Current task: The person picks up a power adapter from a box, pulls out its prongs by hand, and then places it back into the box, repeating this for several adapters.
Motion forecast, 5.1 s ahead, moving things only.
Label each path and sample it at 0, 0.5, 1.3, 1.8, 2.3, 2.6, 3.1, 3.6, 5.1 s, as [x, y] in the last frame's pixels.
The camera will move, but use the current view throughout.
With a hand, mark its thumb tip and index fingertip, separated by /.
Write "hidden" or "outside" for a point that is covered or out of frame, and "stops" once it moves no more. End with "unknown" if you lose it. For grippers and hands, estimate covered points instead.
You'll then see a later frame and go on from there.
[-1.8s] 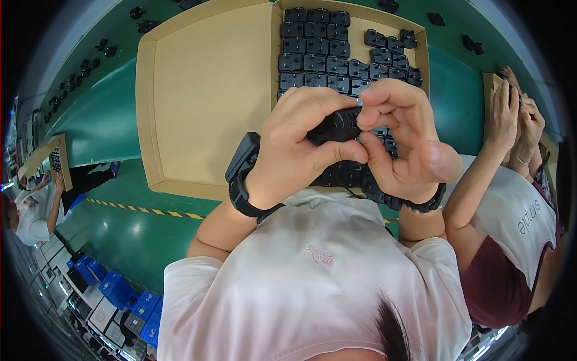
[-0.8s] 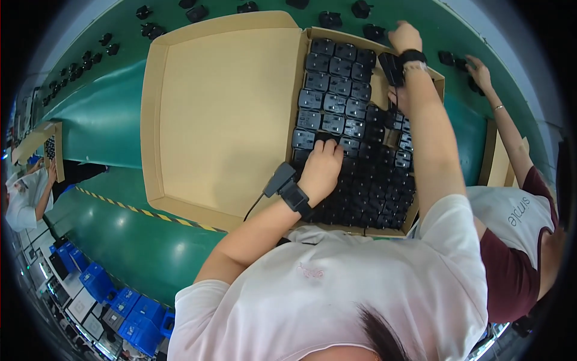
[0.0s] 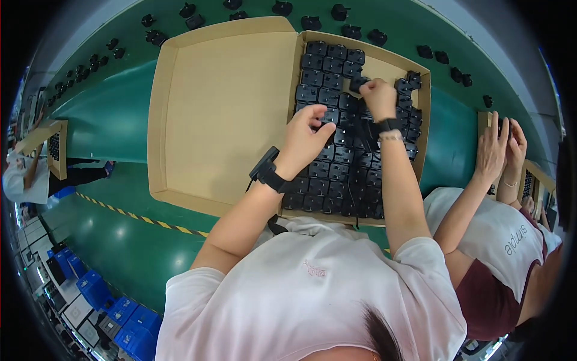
black power adapter: [358, 85] [328, 127] [339, 139] [329, 120] [370, 27] [327, 18] stops
black power adapter: [352, 69] [352, 69] [352, 69] [352, 69] [352, 69] [352, 69] [348, 83] [329, 111] [339, 1]
left hand: [333, 128]/[325, 112] [334, 144]/[331, 95] [345, 160]/[353, 116] [341, 139]/[336, 102] [333, 134]/[334, 109] [330, 130]/[332, 108] [348, 102]/[334, 85] [328, 143]/[333, 105] [324, 108]/[320, 98]
right hand: [367, 85]/[368, 84] [373, 132]/[393, 110] [368, 175]/[354, 122] [357, 123]/[335, 108] [381, 32]/[386, 29] [384, 33]/[387, 33] [366, 89]/[368, 86] [355, 140]/[394, 108] [358, 12]/[361, 7]

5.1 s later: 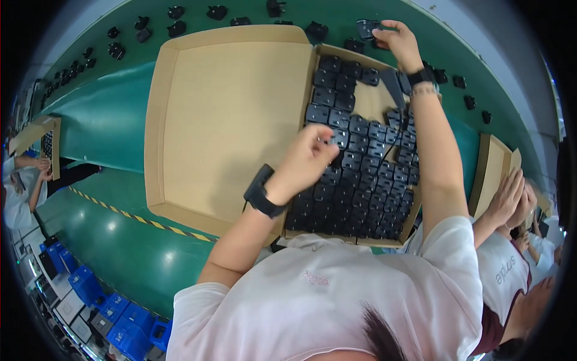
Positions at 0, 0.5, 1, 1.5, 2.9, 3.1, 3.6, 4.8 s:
black power adapter: [368, 30] [354, 32] stops
black power adapter: [370, 77] [370, 77] [374, 84] [362, 162] [371, 102] [392, 35] [387, 36] [437, 61]
black power adapter: hidden hidden hidden hidden hidden hidden [394, 115] [360, 169]
left hand: [334, 146]/[329, 132] [335, 166]/[340, 145] [349, 162]/[345, 133] [365, 177]/[365, 129] [360, 157]/[348, 123] [348, 148]/[342, 121] [338, 168]/[339, 144] [391, 214]/[398, 153]
right hand: [376, 31]/[379, 25] [371, 36]/[373, 30] [377, 85]/[382, 85] [399, 174]/[425, 166] [391, 107]/[387, 75] [403, 39]/[409, 20] [395, 36]/[405, 33] [423, 208]/[454, 184]

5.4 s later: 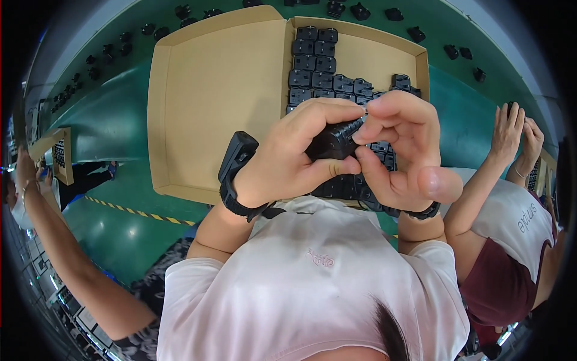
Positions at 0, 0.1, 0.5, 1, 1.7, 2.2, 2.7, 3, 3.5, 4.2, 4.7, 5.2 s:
black power adapter: [336, 140] [335, 141] [334, 129] [434, 219] [500, 171] [461, 10] hidden hidden hidden hidden outside outside
left hand: [356, 169]/[358, 112] [355, 171]/[357, 115] [358, 161]/[352, 107] [444, 239]/[451, 203] [498, 186]/[503, 157] [474, 32]/[462, 7] unknown
right hand: [361, 163]/[374, 103] [364, 174]/[365, 104] [360, 138]/[367, 88] [447, 229]/[483, 206] [503, 176]/[534, 162] [473, 24]/outside unknown

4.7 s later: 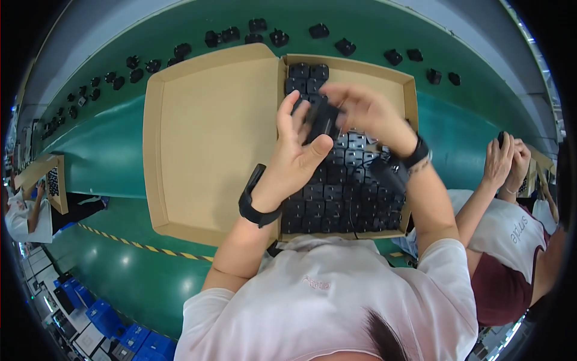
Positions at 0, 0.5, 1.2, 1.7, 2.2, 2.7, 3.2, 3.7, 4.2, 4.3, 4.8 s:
black power adapter: [322, 121] [367, 59] [310, 72] stops
black power adapter: hidden [385, 137] [384, 133] [320, 215] [304, 256] [297, 264] [306, 249] [333, 144] [368, 77] [360, 81] [360, 81]
black power adapter: [319, 72] [319, 72] [319, 72] [319, 72] [319, 72] [319, 72] [319, 72] [319, 72] [319, 72] [319, 72] [338, 95]
left hand: [330, 141]/[296, 100] [313, 176]/[305, 157] [344, 170]/[338, 147] [327, 198]/[328, 157] [313, 221]/[320, 195] [305, 233]/[316, 209] [309, 230]/[322, 206] [324, 177]/[310, 147] [303, 176]/[297, 162] [300, 176]/[295, 162] [313, 175]/[307, 158]
right hand: [345, 108]/[333, 82] [380, 55]/[387, 57] [394, 130]/[393, 126] [354, 191]/[356, 171] [324, 225]/[347, 219] [328, 252]/[342, 233] [338, 263]/[334, 221] [362, 117]/[360, 101] [380, 70]/[386, 72] [366, 72]/[373, 73] [344, 91]/[346, 88]

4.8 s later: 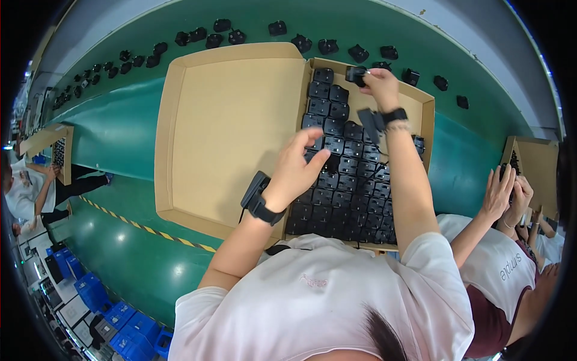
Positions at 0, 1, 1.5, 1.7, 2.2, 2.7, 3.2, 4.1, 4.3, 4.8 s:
black power adapter: [356, 76] [426, 275] [432, 269] [462, 243] [414, 62] [404, 74] stops
black power adapter: [339, 94] [339, 94] [339, 94] [339, 94] [339, 94] [339, 94] [365, 122] [403, 275] [406, 270] [434, 196]
left hand: [328, 152]/[322, 135] [379, 222]/[389, 194] [386, 223]/[393, 194] [386, 204]/[390, 171] [344, 157]/[344, 134] [337, 161]/[341, 140] [343, 131]/[339, 109] [366, 202]/[378, 178] [366, 200]/[377, 176] [358, 166]/[356, 128]
right hand: [361, 75]/[363, 72] [408, 231]/[424, 221] [403, 233]/[414, 209] [405, 185]/[416, 176] [414, 58]/[418, 61] [370, 87]/[372, 82] [362, 132]/[364, 128] [386, 206]/[420, 221] [384, 212]/[401, 196] [376, 150]/[379, 135]

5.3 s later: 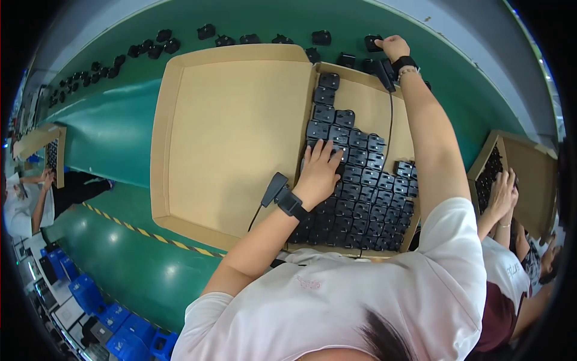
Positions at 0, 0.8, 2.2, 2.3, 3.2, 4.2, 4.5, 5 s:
black power adapter: [344, 118] [353, 117] [369, 299] [368, 296] [432, 87] [420, 91] stops
black power adapter: [329, 81] [329, 81] [329, 81] [329, 81] [329, 81] [357, 151] [344, 197] [341, 240]
left hand: [337, 175]/[339, 152] [338, 172]/[336, 151] [366, 276]/[378, 258] [367, 274]/[379, 258] [359, 134]/[344, 109] [363, 158]/[368, 120] [333, 217]/[353, 192] [314, 247]/[349, 237]
right hand: [377, 41]/[386, 43] [360, 112]/[360, 111] [382, 293]/[393, 267] [380, 281]/[395, 269] [432, 90]/[436, 83] [384, 148]/[377, 116] [382, 216]/[417, 181] [376, 286]/[382, 252]

